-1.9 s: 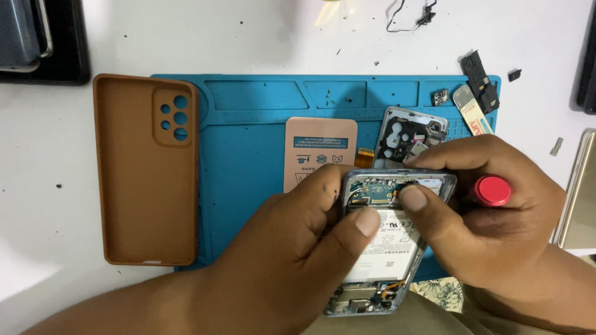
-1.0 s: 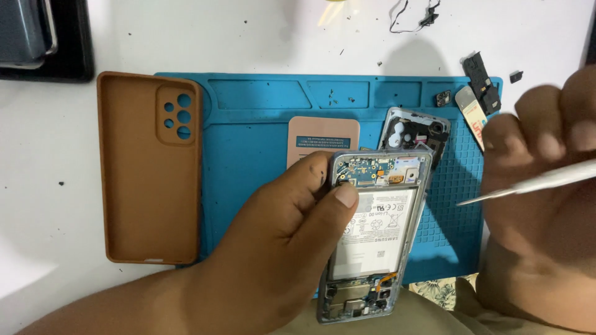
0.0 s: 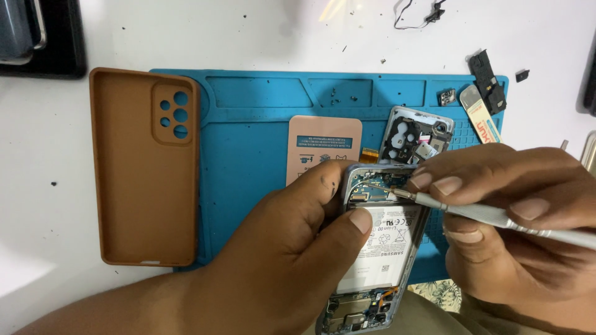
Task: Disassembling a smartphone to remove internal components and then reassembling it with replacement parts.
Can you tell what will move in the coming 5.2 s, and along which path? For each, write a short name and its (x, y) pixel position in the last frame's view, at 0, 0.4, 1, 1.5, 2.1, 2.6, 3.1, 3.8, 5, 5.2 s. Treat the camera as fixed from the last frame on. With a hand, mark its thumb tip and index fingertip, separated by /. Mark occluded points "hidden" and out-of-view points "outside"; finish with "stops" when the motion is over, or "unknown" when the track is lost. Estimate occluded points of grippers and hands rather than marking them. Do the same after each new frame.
opened Samsung smartphone with exposed battery: (375, 249) (377, 249) (375, 251) (368, 254) (369, 251) (371, 253) (370, 255) (369, 256) stops
silver precision screwdriver with red cap: (489, 215) (490, 213) (488, 216) (478, 227) (480, 251) (490, 255) (483, 253) (480, 247) (474, 245) (473, 246)
left hand: (367, 212)/(393, 197) (362, 226)/(391, 200) (356, 188)/(387, 203) (358, 193)/(380, 215) (362, 210)/(381, 215) (364, 211)/(392, 219) (362, 206)/(397, 210) (361, 204)/(378, 224) (360, 206)/(358, 234) (360, 209)/(370, 226)
right hand: (467, 217)/(522, 212) (469, 218)/(528, 212) (461, 225)/(521, 210) (451, 228)/(517, 224) (465, 254)/(515, 268) (477, 260)/(503, 257) (468, 261)/(517, 263) (458, 256)/(497, 252) (447, 252)/(504, 259) (446, 254)/(508, 261)

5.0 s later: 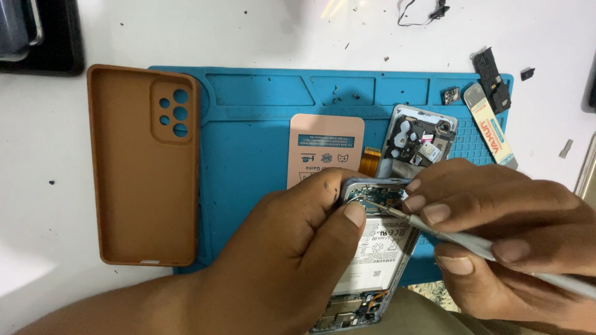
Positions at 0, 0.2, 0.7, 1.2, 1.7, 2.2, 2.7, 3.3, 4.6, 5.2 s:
opened Samsung smartphone with exposed battery: (366, 256) (366, 256) (365, 257) (365, 257) (363, 259) (366, 262) (372, 260) (373, 260) (377, 266) (385, 257)
silver precision screwdriver with red cap: (477, 246) (476, 246) (478, 248) (478, 249) (475, 247) (477, 251) (492, 258) (496, 254) (491, 245) hidden
left hand: (362, 205)/(360, 233) (362, 208)/(372, 225) (361, 208)/(366, 228) (360, 208)/(364, 230) (364, 208)/(338, 234) (366, 214)/(353, 232) (373, 223)/(376, 214) (375, 222)/(382, 208) (343, 225)/(346, 176) (367, 199)/(390, 196)
right hand: (449, 252)/(508, 260) (448, 255)/(512, 262) (447, 257)/(516, 264) (445, 256)/(508, 261) (447, 253)/(510, 265) (450, 260)/(515, 269) (458, 261)/(483, 264) (471, 257)/(512, 270) (463, 254)/(515, 253) (540, 215)/(500, 213)

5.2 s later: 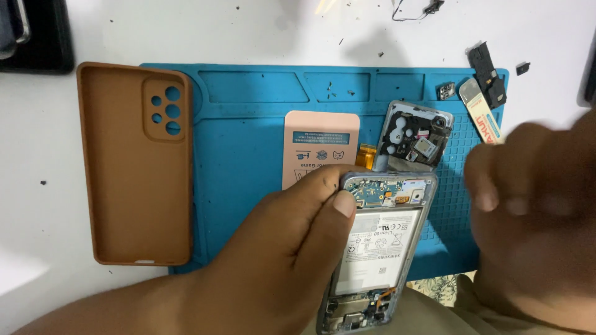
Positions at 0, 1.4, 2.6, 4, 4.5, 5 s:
opened Samsung smartphone with exposed battery: (375, 252) (370, 256) (371, 252) (371, 263) stops
silver precision screwdriver with red cap: hidden (442, 233) (405, 263) (428, 299) stops
left hand: (356, 193)/(382, 191) (363, 220)/(385, 179) (360, 229)/(358, 224) (363, 233)/(377, 218) stops
right hand: (531, 208)/(492, 206) (388, 224)/(385, 198) (387, 239)/(373, 218) (376, 260)/(375, 216) (382, 261)/(377, 212) (374, 246)/(376, 217)

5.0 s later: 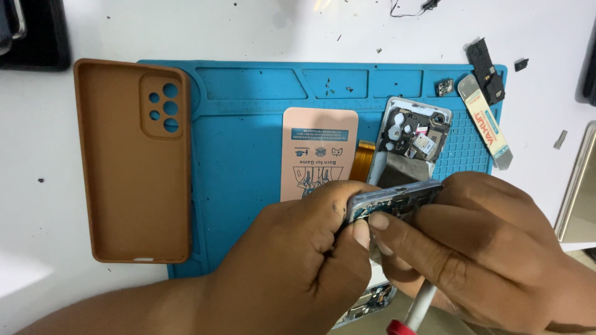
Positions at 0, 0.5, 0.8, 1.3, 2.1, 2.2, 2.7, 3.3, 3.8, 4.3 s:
silver precision screwdriver with red cap: (428, 290) (431, 294) (431, 294) (425, 282) (424, 282) (441, 284) (454, 273) (434, 292) (435, 294) (468, 257)
left hand: (367, 228)/(377, 215) (370, 223)/(379, 223) (368, 224)/(375, 228) (362, 217)/(373, 213) (360, 210)/(371, 222) (366, 211)/(380, 217) (374, 229)/(401, 210) (358, 217)/(362, 236) (364, 222)/(373, 226) (365, 218)/(368, 232)
right hand: (376, 240)/(377, 210) (385, 232)/(377, 213) (386, 234)/(376, 215) (383, 232)/(373, 205) (382, 228)/(375, 203) (392, 220)/(382, 207) (392, 222)/(389, 196) (388, 232)/(384, 197) (388, 230)/(381, 205) (410, 217)/(413, 199)

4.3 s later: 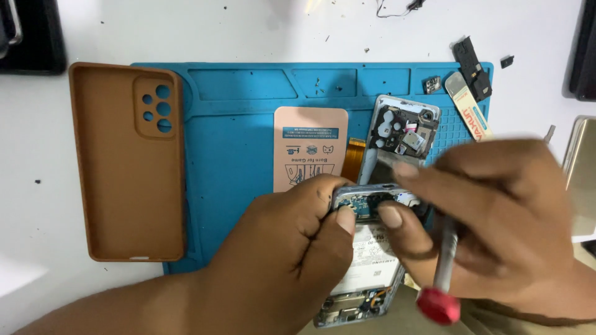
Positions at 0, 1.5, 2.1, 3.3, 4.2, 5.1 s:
opened Samsung smartphone with exposed battery: (368, 257) (323, 185) (323, 211) (269, 134) (275, 129) (277, 141)
silver precision screwdriver with red cap: (448, 244) (501, 58) (486, 46) (447, 68) stops
orange and black flex ribbon cable: (353, 161) (353, 161) (353, 161) (353, 161) (349, 199) (384, 166)
left hand: (352, 211)/(357, 225) (280, 111)/(309, 131) (293, 128)/(316, 150) (189, 60)/(222, 70) (208, 60)/(233, 75) (207, 67)/(244, 75)
right hand: (395, 209)/(399, 191) (484, 73)/(464, 59) (476, 64)/(470, 52) (351, 208)/(342, 198) (363, 161)/(370, 159) (419, 145)/(436, 138)

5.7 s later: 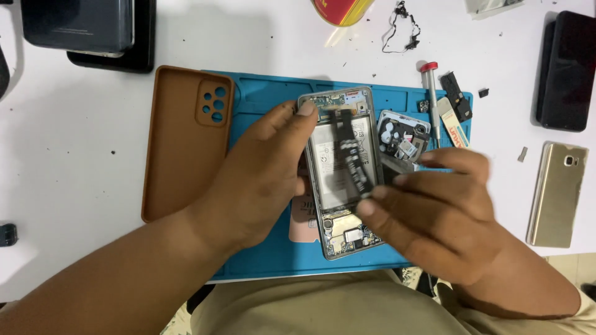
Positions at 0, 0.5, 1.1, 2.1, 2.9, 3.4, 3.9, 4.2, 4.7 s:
opened Samsung smartphone with exposed battery: (343, 171) (349, 176) (351, 181) (352, 184) (351, 185) (359, 184) (359, 181) (355, 185) (343, 191)
orange and black flex ribbon cable: (352, 156) (338, 174) (334, 181) (338, 184) (337, 186) (346, 183) (347, 181) (345, 183) (334, 188)
left hand: (312, 100)/(333, 133) (347, 142)/(351, 139) (351, 156)/(356, 143) (353, 162)/(356, 147) (353, 163)/(356, 147) (350, 157)/(359, 136) (353, 161)/(365, 135) (353, 157)/(363, 136) (330, 138)/(342, 139)
right hand: (366, 198)/(368, 208) (365, 221)/(385, 164) (344, 168)/(348, 138) (348, 173)/(340, 141) (347, 173)/(339, 142) (353, 181)/(355, 136) (355, 185)/(359, 138) (349, 182)/(355, 139) (348, 184)/(345, 142)

